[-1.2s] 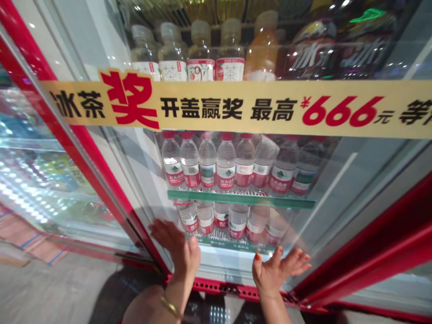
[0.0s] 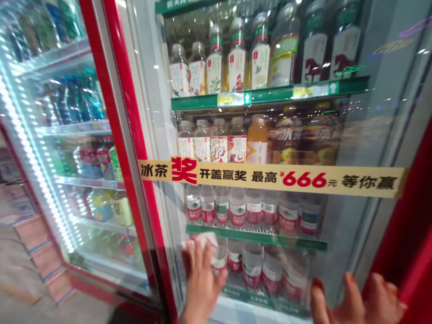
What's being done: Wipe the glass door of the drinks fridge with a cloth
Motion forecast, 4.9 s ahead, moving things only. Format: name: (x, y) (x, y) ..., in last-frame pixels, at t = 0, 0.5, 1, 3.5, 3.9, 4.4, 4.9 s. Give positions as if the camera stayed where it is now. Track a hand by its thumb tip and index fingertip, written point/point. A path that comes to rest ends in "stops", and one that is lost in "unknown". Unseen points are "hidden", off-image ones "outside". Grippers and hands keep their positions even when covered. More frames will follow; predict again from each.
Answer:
white wiping cloth: (201, 243) (185, 190) (180, 129) outside outside outside hidden
left hand: (223, 257)/(209, 235) (212, 215)/(197, 183) (204, 166)/(192, 127) unknown
right hand: (304, 276)/(340, 274) (305, 238)/(330, 223) (300, 152)/(314, 111) outside outside outside unknown

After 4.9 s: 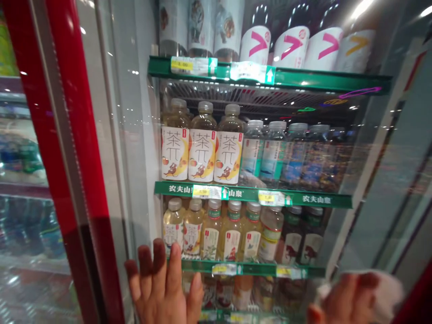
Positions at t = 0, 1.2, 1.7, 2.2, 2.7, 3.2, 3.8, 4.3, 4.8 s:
white wiping cloth: hidden (250, 283) (281, 295) (281, 307) (313, 306) outside (362, 309) (369, 319) (257, 281)
left hand: (189, 268)/(173, 249) (187, 270)/(173, 254) (186, 271)/(173, 257) (185, 273)/(173, 257) (186, 273)/(173, 257) (187, 277)/(173, 257) (187, 273)/(176, 239) (185, 278)/(176, 262) (182, 288)/(173, 279)

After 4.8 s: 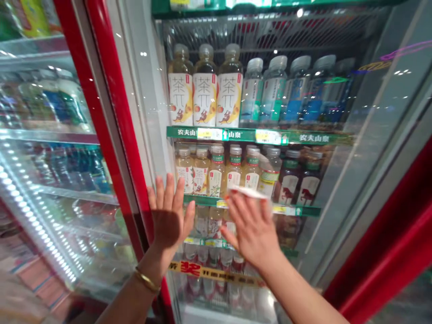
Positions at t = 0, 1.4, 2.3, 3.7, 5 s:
white wiping cloth: (249, 195) (227, 228) (264, 285) (288, 301) (268, 309)
left hand: (191, 199)/(182, 179) (187, 236)/(176, 224) (191, 234)/(183, 217) (205, 264)/(189, 244) (208, 284)/(203, 283)
right hand: (238, 225)/(241, 201) (225, 241)/(209, 226) (245, 300)/(248, 282) (269, 306)/(269, 300) (246, 313)/(248, 302)

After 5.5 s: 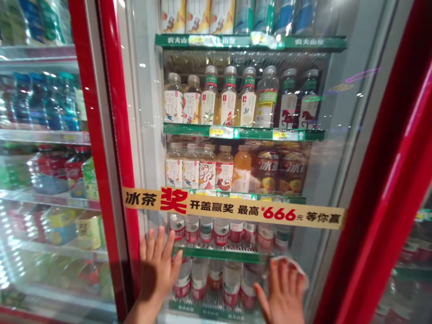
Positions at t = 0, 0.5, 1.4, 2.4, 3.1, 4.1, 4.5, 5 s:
white wiping cloth: (289, 270) (254, 274) (280, 195) (261, 172) (234, 274) (237, 272) (248, 268) (275, 245)
left hand: (179, 243)/(176, 229) (177, 247)/(173, 233) (176, 246)/(172, 234) (178, 247)/(171, 233) (177, 246)/(171, 234) (191, 259)/(189, 247) stops
right hand: (257, 274)/(270, 255) (230, 284)/(231, 262) (244, 217)/(261, 193) (223, 197)/(239, 169) (215, 297)/(219, 268) (215, 291)/(221, 265) (219, 278)/(236, 255) (240, 254)/(258, 234)

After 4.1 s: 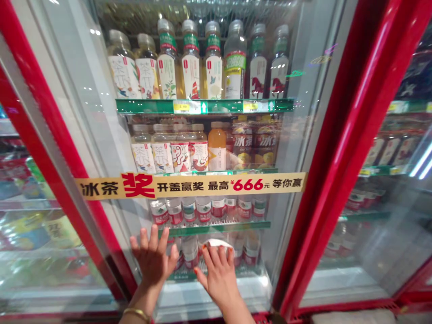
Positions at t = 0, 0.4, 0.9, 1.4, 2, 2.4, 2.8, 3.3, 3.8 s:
white wiping cloth: (218, 246) (228, 240) (250, 217) (250, 202) (210, 218) (259, 207) (264, 216) (247, 207) (226, 215)
left hand: (174, 242)/(167, 232) (173, 243)/(167, 232) (174, 243)/(169, 233) (173, 243)/(169, 233) (173, 243)/(167, 233) (173, 243)/(166, 232) (171, 251)/(154, 242) (170, 251)/(155, 241) (173, 259)/(149, 252)
right hand: (199, 265)/(202, 242) (202, 253)/(216, 232) (219, 230)/(234, 209) (221, 218)/(234, 196) (191, 246)/(194, 218) (231, 219)/(251, 201) (248, 221)/(269, 203) (220, 220)/(235, 201) (207, 237)/(203, 216)

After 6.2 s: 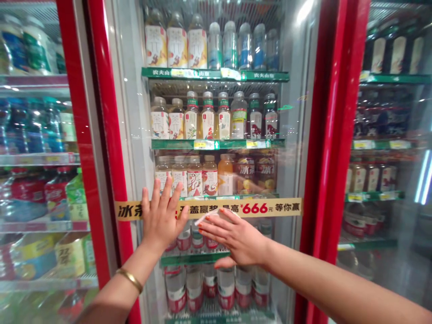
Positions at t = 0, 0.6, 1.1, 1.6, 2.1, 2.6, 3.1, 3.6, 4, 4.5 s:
white wiping cloth: (216, 219) (217, 174) (211, 155) (239, 196) (252, 210) (254, 258) (220, 264) (294, 211) (263, 211) (241, 260)
left hand: (186, 206)/(181, 184) (187, 206)/(181, 185) (186, 207)/(181, 186) (186, 207)/(181, 186) (187, 207)/(182, 186) (187, 207)/(181, 186) (185, 207)/(181, 186) (185, 208)/(181, 186) (184, 207)/(180, 186) (169, 259)/(166, 245)
right hand: (212, 264)/(198, 225) (217, 212)/(200, 185) (206, 191)/(195, 161) (236, 234)/(223, 207) (250, 245)/(235, 220) (253, 292)/(239, 264) (209, 293)/(206, 264) (261, 227)/(286, 209) (230, 233)/(250, 208) (211, 272)/(231, 249)

